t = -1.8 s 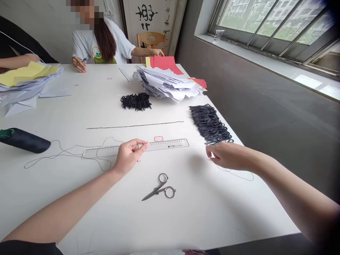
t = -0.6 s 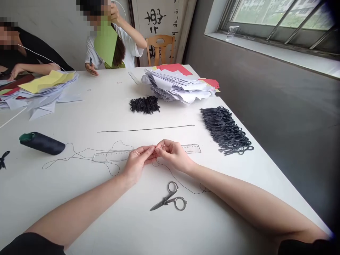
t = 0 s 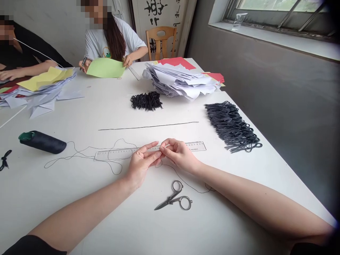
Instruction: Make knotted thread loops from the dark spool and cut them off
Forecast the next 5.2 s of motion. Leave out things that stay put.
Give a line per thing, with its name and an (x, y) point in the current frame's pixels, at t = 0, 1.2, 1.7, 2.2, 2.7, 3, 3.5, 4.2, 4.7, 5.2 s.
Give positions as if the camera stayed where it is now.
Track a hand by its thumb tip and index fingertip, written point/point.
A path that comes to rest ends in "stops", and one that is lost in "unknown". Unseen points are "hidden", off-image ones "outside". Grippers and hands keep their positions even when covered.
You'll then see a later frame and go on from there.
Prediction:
long dark spool thread: (112, 161) (113, 161) (113, 161) (113, 161) (113, 161) (113, 162) (113, 162) (114, 162) (115, 162) (128, 162)
left hand: (161, 152)/(158, 142) (161, 152)/(157, 146) (162, 153)/(157, 146) (161, 152)/(157, 146) (162, 154)/(157, 147) (160, 151)/(164, 150) (157, 148)/(155, 157) (158, 151)/(157, 160) (158, 151)/(157, 160) (163, 161)/(169, 159)
right hand: (160, 146)/(161, 151) (159, 150)/(154, 154) (159, 150)/(154, 154) (159, 150)/(155, 154) (158, 151)/(155, 154) (160, 147)/(158, 153) (169, 136)/(168, 139) (176, 138)/(173, 139) (161, 154)/(162, 158) (200, 121)/(203, 125)

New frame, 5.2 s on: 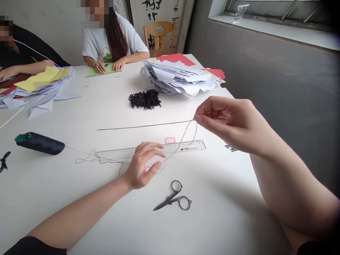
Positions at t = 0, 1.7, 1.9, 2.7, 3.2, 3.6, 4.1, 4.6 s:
long dark spool thread: (123, 164) (151, 168) (151, 168) (139, 165) (149, 170) (149, 171) (130, 175) (132, 174)
left hand: (161, 162)/(168, 160) (171, 156)/(173, 150) (172, 158)/(171, 158) (165, 155)/(161, 157) (171, 154)/(170, 144) (171, 156)/(170, 155) (172, 164)/(168, 167) (169, 161)/(167, 165)
right hand: (198, 121)/(201, 124) (177, 151)/(176, 157) (181, 146)/(179, 153) (256, 82)/(254, 87) (175, 146)/(175, 151) (178, 145)/(177, 150) (196, 117)/(195, 121) (207, 109)/(206, 111)

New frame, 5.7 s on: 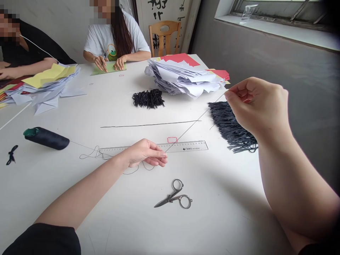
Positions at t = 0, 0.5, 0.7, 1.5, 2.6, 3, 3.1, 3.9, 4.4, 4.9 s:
small metal scissors: (174, 196) (174, 196) (174, 196) (176, 175) (176, 180) (175, 179) (175, 179) (175, 178) (173, 183) (173, 183)
long dark spool thread: (136, 169) (136, 168) (135, 169) (134, 169) (109, 157) stops
left hand: (169, 155)/(166, 159) (169, 153)/(165, 157) (169, 152)/(165, 157) (169, 154)/(166, 159) (171, 163)/(167, 163) (171, 160)/(167, 163) (170, 159)/(167, 163) (170, 153)/(170, 159) (174, 166)/(173, 173) (169, 159)/(173, 171)
right hand: (229, 97)/(228, 98) (205, 137)/(203, 134) (190, 186)/(186, 189) (190, 181)/(184, 180) (175, 194)/(190, 194) (174, 193)/(189, 193) (174, 192)/(189, 192) (195, 178)/(184, 181) (180, 174)/(180, 178) (181, 169)/(170, 165)

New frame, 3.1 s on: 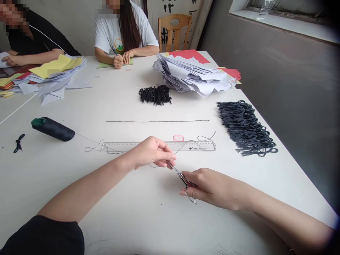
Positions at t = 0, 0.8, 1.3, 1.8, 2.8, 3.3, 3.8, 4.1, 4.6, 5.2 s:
small metal scissors: (182, 178) (180, 177) (179, 184) stops
long dark spool thread: (117, 152) (117, 152) (118, 152) (119, 152) (119, 152) (119, 152) (119, 152) (119, 152) (133, 159) (133, 159)
short length of dark thread: hidden (192, 141) (190, 141) (191, 141) (192, 142) (192, 141) (193, 141) (192, 141) (201, 140) (191, 143)
left hand: (179, 158)/(174, 161) (179, 151)/(178, 157) (182, 165)/(180, 172) (176, 157)/(180, 170) (184, 160)/(182, 165) (180, 160)/(180, 165) (181, 160)/(180, 164) (178, 159)/(178, 163) (178, 151)/(180, 149) (171, 144)/(172, 150)
right hand: (181, 191)/(196, 193) (202, 178)/(190, 181) (188, 173)/(188, 178) (189, 169)/(178, 163) (189, 164)/(185, 166) (190, 160)/(187, 163) (187, 163)/(182, 162) (190, 159)/(188, 162) (199, 155)/(197, 161) (210, 149)/(207, 153)

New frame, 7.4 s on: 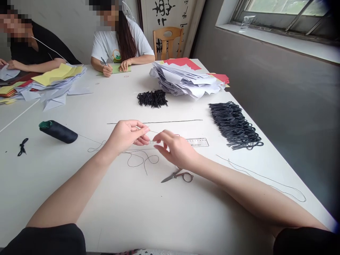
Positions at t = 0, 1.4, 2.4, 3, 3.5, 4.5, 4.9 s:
long dark spool thread: (135, 156) (126, 148) stops
left hand: (154, 130)/(150, 133) (161, 139)/(161, 143) (164, 143)/(164, 149) (167, 146)/(169, 150) stops
right hand: (157, 147)/(156, 146) (161, 162)/(161, 164) (168, 145)/(164, 146) (170, 145)/(168, 149) (169, 147)/(168, 147) (168, 143)/(165, 146) (167, 145)/(166, 148)

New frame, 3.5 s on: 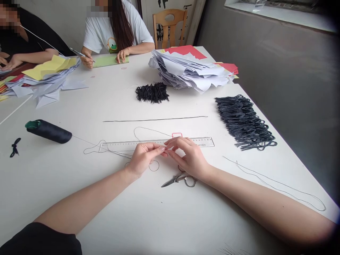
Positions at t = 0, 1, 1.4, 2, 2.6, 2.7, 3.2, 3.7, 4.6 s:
right hand: (169, 150)/(168, 150) (168, 146)/(165, 148) (168, 147)/(166, 151) (168, 146)/(166, 151) (168, 147)/(167, 152) (168, 147)/(167, 152) (167, 147)/(167, 151) (166, 147)/(163, 147) (168, 143)/(168, 148)

